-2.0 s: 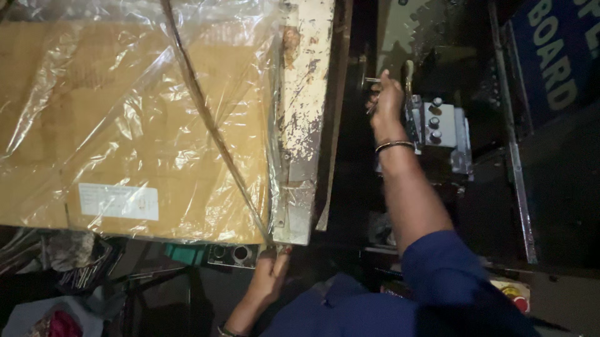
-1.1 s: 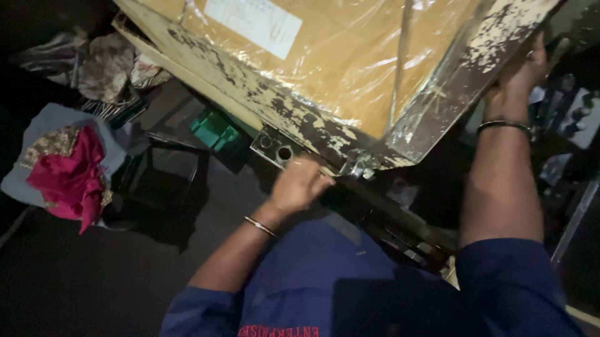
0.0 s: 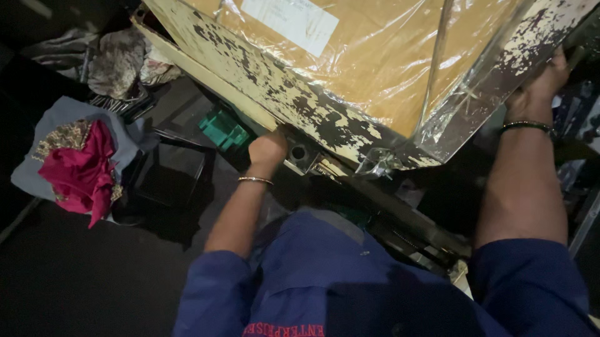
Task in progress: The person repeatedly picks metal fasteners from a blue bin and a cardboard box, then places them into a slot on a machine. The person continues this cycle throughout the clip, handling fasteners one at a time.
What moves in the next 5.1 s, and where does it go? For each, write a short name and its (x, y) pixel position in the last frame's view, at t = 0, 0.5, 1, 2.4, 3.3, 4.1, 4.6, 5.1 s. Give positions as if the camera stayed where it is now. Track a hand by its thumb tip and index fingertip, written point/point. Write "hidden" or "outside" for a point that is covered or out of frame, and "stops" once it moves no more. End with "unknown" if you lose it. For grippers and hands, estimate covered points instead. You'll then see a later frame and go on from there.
sliding machine door covered with plastic-wrapped cardboard: (356, 66) (356, 66) (314, 14) (357, 11) (334, 19) (366, 39) (374, 47) (390, 62)
steel pin: hidden hidden hidden hidden (362, 245) (360, 320) hidden hidden
left hand: (281, 136)/(280, 139) (284, 136)/(282, 139) (375, 193)/(358, 185) (354, 182)/(340, 177) (412, 201)/(398, 200) (412, 199)/(397, 193) (409, 196)/(402, 194) (402, 190)/(394, 188)
right hand: (555, 45)/(543, 34) (561, 43)/(549, 29) (555, 47)/(548, 44) (413, 248)/(424, 246) (359, 235)/(370, 231) (373, 331)/(386, 327) outside outside

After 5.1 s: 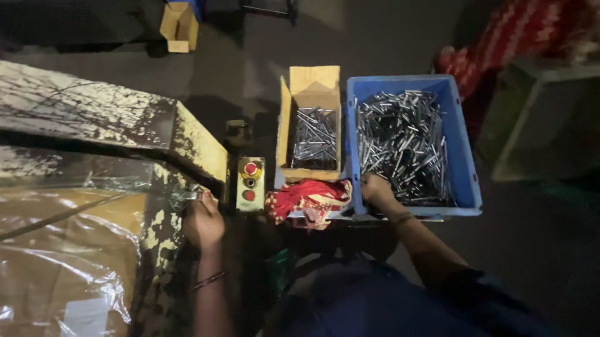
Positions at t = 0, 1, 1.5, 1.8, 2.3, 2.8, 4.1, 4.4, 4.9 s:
steel pin: hidden hidden hidden hidden hidden hidden (395, 175) (383, 179) (385, 139)
left hand: (208, 192)/(209, 200) (216, 199)/(204, 197) (218, 202)/(205, 200) (218, 202)/(202, 201) (219, 202)/(205, 200) (217, 204)/(203, 201) (210, 210)/(184, 207) (201, 209)/(197, 208) (174, 204)/(194, 203)
right hand: (359, 183)/(360, 181) (360, 184)/(357, 180) (360, 185)/(356, 181) (361, 186)/(358, 181) (372, 190)/(366, 179) (373, 184)/(372, 182) (383, 172)/(386, 176) (376, 178)/(375, 178) (387, 139)/(383, 127)

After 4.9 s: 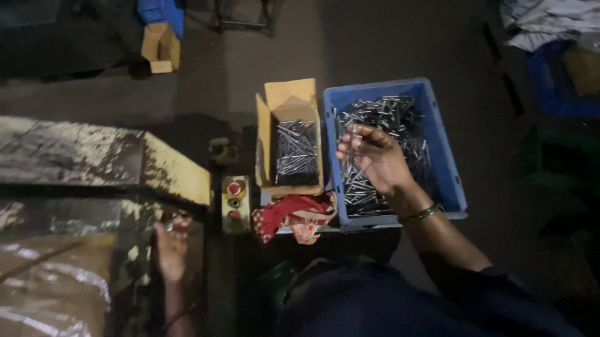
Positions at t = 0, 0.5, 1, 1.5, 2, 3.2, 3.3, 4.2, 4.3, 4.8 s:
steel pin: (353, 142) (304, 157) (253, 182) (253, 181) (255, 174) (255, 172) (257, 170) (253, 180) stops
left hand: (154, 225)/(175, 220) (162, 216)/(178, 224) (157, 211)/(172, 223) stops
right hand: (356, 142)/(350, 130) (310, 158)/(298, 153) (251, 180)/(257, 180) (251, 182)/(259, 181) (253, 175)/(262, 173) (253, 172)/(260, 169) (255, 170)/(264, 170) (251, 181)/(260, 179) stops

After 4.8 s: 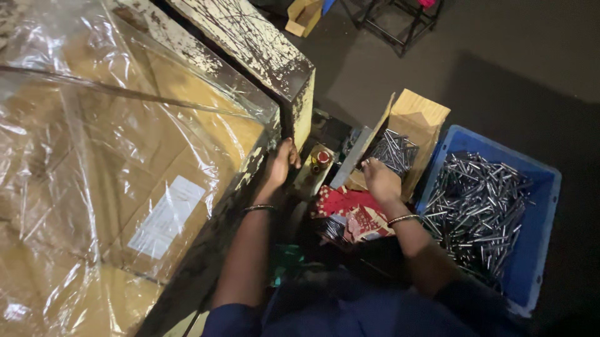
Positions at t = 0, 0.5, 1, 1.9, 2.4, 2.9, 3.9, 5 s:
sliding machine door covered with plastic-wrapped cardboard: (127, 159) (127, 159) (127, 159) (137, 156) (72, 176) (134, 111) (134, 121) (127, 143)
steel pin: (364, 165) (363, 166) (364, 167) (365, 165) (361, 161) (379, 119) (217, 39) (208, 35)
left hand: (289, 139)/(290, 156) (287, 139)/(288, 158) (288, 135)/(291, 153) (285, 136)/(290, 157) (289, 150)/(288, 162) (266, 176)/(273, 198) (289, 194)/(299, 209) (292, 214)/(287, 213)
right hand: (364, 165)/(370, 165) (362, 166)/(367, 169) (364, 167)/(369, 167) (363, 165)/(368, 168) (363, 160)/(363, 161) (377, 119)/(371, 120) (206, 35)/(205, 43) (203, 31)/(204, 41)

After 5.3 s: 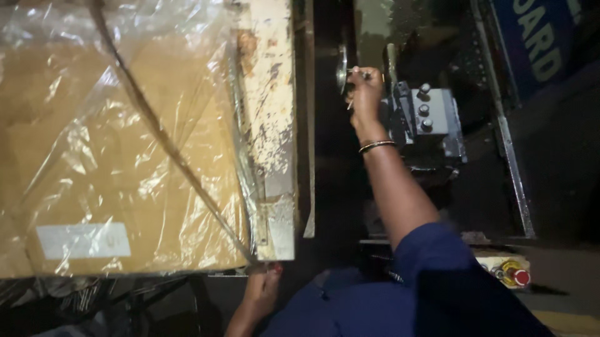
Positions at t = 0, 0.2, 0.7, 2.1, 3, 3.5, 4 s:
sliding machine door covered with plastic-wrapped cardboard: (141, 145) (128, 146) (144, 202) stops
steel pin: (355, 72) (348, 70) (343, 58) (339, 54) (333, 59) (335, 51) (335, 57)
left hand: (274, 269)/(278, 271) (278, 261)/(279, 268) (227, 262)/(212, 256) (211, 250)/(206, 242) (212, 255)/(211, 252) (211, 239)/(208, 240) (214, 250)/(212, 252)
right hand: (355, 69)/(358, 74) (355, 71)/(353, 69) (346, 60)/(347, 46) (340, 60)/(341, 44) (337, 67)/(340, 53) (340, 60)/(339, 46) (335, 60)/(335, 51)

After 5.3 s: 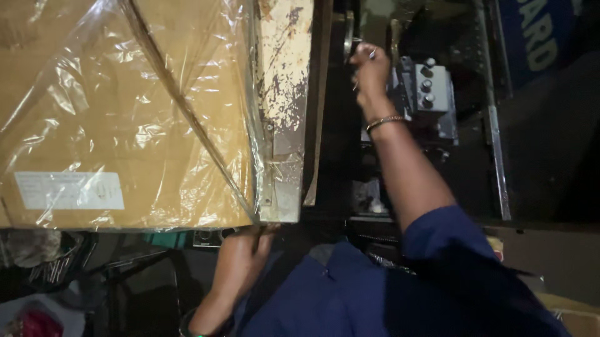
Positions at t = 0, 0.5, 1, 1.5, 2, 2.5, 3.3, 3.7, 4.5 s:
sliding machine door covered with plastic-wrapped cardboard: (145, 112) (134, 114) (95, 135) (107, 138) (128, 126) (131, 132) (158, 139) (175, 141) (175, 141)
steel pin: (355, 87) hidden hidden hidden (250, 290) (256, 304) hidden hidden hidden
left hand: (270, 231)/(271, 226) (278, 225)/(279, 228) (288, 207)/(297, 201) (330, 195)/(335, 201) (334, 193)/(341, 201) (331, 187)/(332, 201) (332, 187)/(333, 207) (329, 186)/(329, 203) (324, 181)/(326, 200)
right hand: (359, 49)/(359, 49) (362, 169)/(349, 163) (355, 241)/(353, 246) (333, 255)/(343, 258) (246, 293)/(259, 255) (249, 303)/(268, 266) outside outside outside

